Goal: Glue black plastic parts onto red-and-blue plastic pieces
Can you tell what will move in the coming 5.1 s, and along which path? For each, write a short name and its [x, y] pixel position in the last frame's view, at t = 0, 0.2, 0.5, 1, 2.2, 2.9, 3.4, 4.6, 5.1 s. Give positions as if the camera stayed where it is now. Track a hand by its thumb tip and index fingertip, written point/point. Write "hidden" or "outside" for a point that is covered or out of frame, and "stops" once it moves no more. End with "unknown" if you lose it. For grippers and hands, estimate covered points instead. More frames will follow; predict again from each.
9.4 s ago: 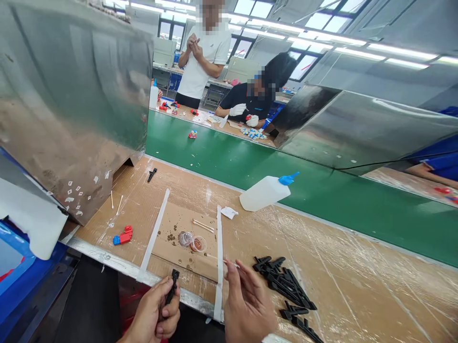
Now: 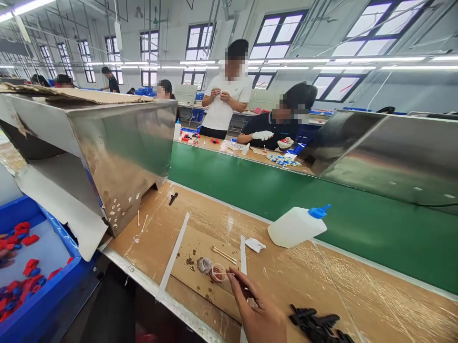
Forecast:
black plastic part: hidden hidden hidden hidden [285, 342] [200, 297] stops
red-and-blue plastic piece: hidden hidden [190, 294] [187, 283] [152, 248] stops
wooden cotton swab: [225, 272] [224, 271] [227, 271] [224, 267] [226, 271] [225, 272] [231, 273] [238, 281] [220, 297]
right hand: [231, 280]/[231, 271] [228, 280]/[229, 270] [233, 279]/[234, 269] [232, 277]/[232, 268] outside/[308, 333] [231, 276]/[230, 270] [237, 279]/[237, 274] [245, 288]/[249, 289] [224, 307]/[227, 303]

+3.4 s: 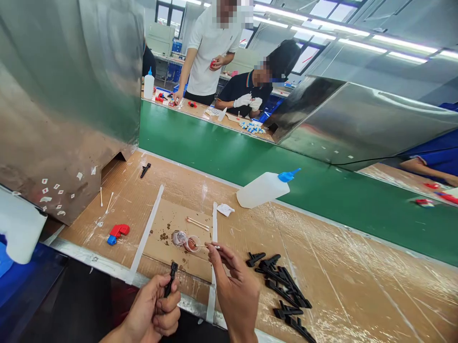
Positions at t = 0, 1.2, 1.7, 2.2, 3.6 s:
wooden cotton swab: [205, 246] [212, 254] [194, 275] [192, 273] [191, 277]
right hand: [211, 251]/[210, 245] [218, 260]/[221, 258] [198, 282]/[201, 276] [195, 282]/[198, 275] [194, 286]/[196, 279]

